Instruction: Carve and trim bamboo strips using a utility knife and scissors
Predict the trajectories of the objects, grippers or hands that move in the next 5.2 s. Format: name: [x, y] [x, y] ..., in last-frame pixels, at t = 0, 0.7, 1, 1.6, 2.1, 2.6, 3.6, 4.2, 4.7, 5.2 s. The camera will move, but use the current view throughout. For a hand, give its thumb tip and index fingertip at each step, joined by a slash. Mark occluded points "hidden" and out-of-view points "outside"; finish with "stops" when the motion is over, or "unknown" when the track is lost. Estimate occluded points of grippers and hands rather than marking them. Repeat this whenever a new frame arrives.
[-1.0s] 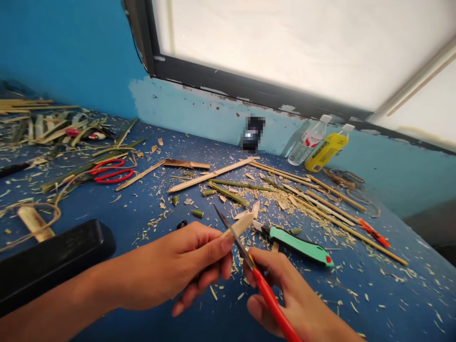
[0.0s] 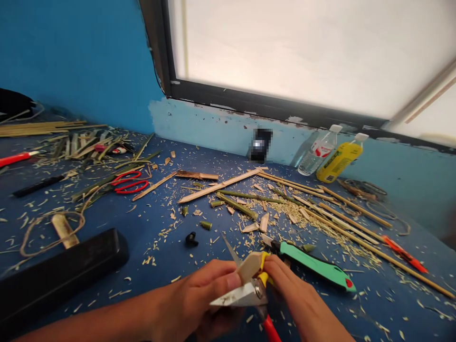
scissors with red and yellow handles: [256, 294] [268, 306] [270, 316] outside outside [281, 339] [271, 289] [261, 254] [255, 245] [245, 243]
short pointed bamboo strip: [232, 280] [242, 291] [247, 320] outside outside outside [240, 264] [226, 230] [223, 237] [216, 238]
left hand: [243, 269]/[243, 298] [259, 287]/[250, 335] [257, 313]/outside outside outside outside [248, 264]/[248, 290] [243, 239]/[249, 246] [236, 232]/[228, 259] [231, 237]/[222, 260]
right hand: outside/[248, 279] outside/[258, 263] outside/[261, 273] outside/[266, 287] outside/[276, 316] outside/[285, 309] [273, 327]/[260, 297] [259, 281]/[259, 277] [286, 288]/[262, 242] [270, 281]/[262, 274]

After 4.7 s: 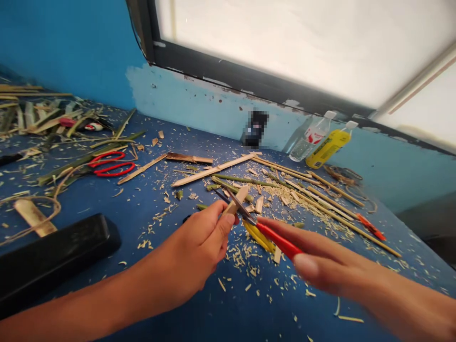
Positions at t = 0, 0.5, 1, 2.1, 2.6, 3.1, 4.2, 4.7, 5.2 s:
scissors with red and yellow handles: [256, 224] [244, 223] [248, 222] [263, 261] [263, 262] [255, 260] [290, 258] [269, 271] [274, 273]
short pointed bamboo strip: [224, 219] [217, 219] [214, 231] [240, 249] [242, 259] [225, 235] [216, 245] [230, 255] [233, 251]
left hand: [237, 213]/[230, 239] [232, 218]/[224, 240] [229, 211]/[231, 228] [242, 263]/[242, 268] [246, 268]/[245, 271] [225, 237]/[230, 244] [229, 225]/[205, 266] [248, 241]/[240, 275] [256, 254]/[252, 272]
right hand: [287, 260]/[262, 222] [268, 255]/[263, 250] [259, 233]/[247, 233] [256, 313]/[274, 221] [263, 292]/[260, 217] [258, 315]/[251, 224] [273, 262]/[243, 235] outside/[246, 241] outside/[239, 237]

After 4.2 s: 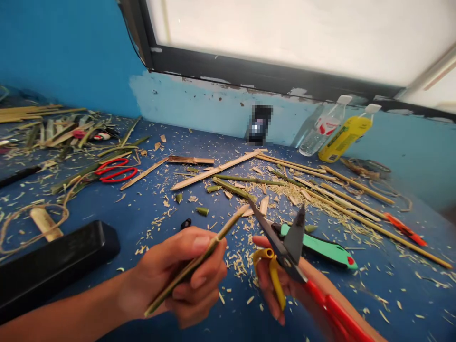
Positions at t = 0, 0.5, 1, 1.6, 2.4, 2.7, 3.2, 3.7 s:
scissors with red and yellow handles: [296, 271] [268, 287] [269, 294] [268, 300] [258, 268] [253, 269] [255, 262] [251, 256]
short pointed bamboo strip: [199, 258] [219, 269] [223, 264] [221, 267] [215, 246] [203, 261] [206, 270] [210, 276]
left hand: [214, 236]/[188, 282] [238, 254]/[231, 292] [248, 269]/[245, 289] [253, 264]/[239, 296] [246, 249]/[227, 270] [236, 242]/[222, 286] [232, 240]/[222, 275] [221, 232]/[232, 275]
right hand: [274, 275]/[244, 241] outside/[244, 249] unknown

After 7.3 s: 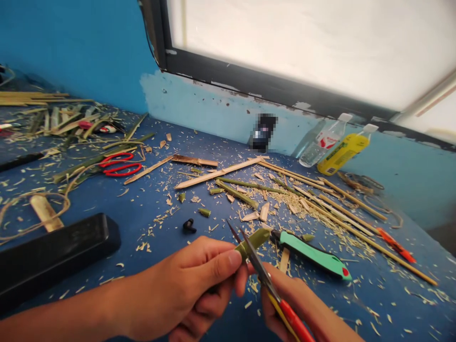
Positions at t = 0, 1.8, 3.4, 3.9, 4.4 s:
scissors with red and yellow handles: [272, 290] [271, 292] [272, 284] [255, 276] [265, 277]
short pointed bamboo strip: [232, 258] [236, 258] [234, 263] [216, 257] [219, 256]
left hand: [248, 247]/[235, 292] [263, 256]/[246, 297] [241, 272]/[237, 317] [239, 261]/[222, 299] [245, 251]/[239, 278]
right hand: outside/[243, 267] outside/[246, 257] outside [270, 329]/outside [282, 328]/[262, 288]

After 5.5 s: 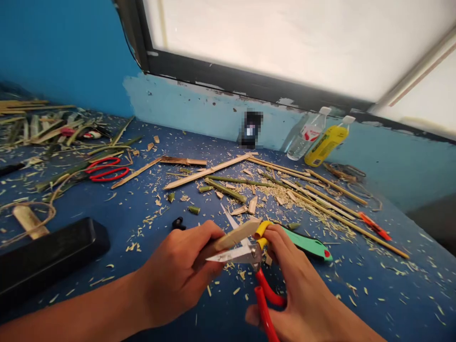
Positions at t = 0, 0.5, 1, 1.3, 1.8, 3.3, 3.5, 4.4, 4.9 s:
scissors with red and yellow handles: [256, 258] [260, 273] [257, 263] [247, 247] [246, 252] [237, 243] [243, 243] [250, 252] [254, 256]
short pointed bamboo strip: [217, 247] [225, 252] [221, 239] [216, 227] [208, 238] [199, 236] [204, 237] [222, 243] [225, 240]
left hand: [218, 254]/[224, 257] [228, 261]/[229, 274] [234, 244]/[225, 269] [228, 231]/[216, 253] [221, 231]/[224, 235] [209, 231]/[209, 240] [215, 230]/[212, 241] [224, 252]/[225, 268] [224, 247]/[223, 267]
right hand: [249, 307]/[251, 240] outside/[242, 242] [246, 307]/[239, 261] [246, 280]/[255, 277] [276, 240]/[257, 234] [243, 248]/[233, 254] [245, 296]/[235, 250] unknown

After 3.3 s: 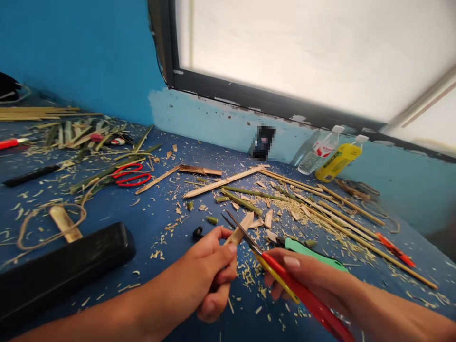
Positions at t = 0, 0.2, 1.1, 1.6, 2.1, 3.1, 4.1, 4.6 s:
scissors with red and yellow handles: [262, 256] [268, 257] [275, 266] [279, 272] [284, 274] [299, 282] [291, 245] [288, 257]
short pointed bamboo strip: [228, 247] [233, 248] [251, 256] [255, 253] [228, 225] [263, 258] [254, 231] [260, 247]
left hand: [236, 242]/[238, 252] [244, 242]/[241, 252] [256, 265]/[254, 281] [257, 259]/[253, 281] [233, 218]/[232, 237] [264, 271]/[272, 283] [266, 235]/[262, 219] [257, 258]/[279, 231]
right hand: [272, 262]/[257, 267] [277, 313]/[257, 263] unknown

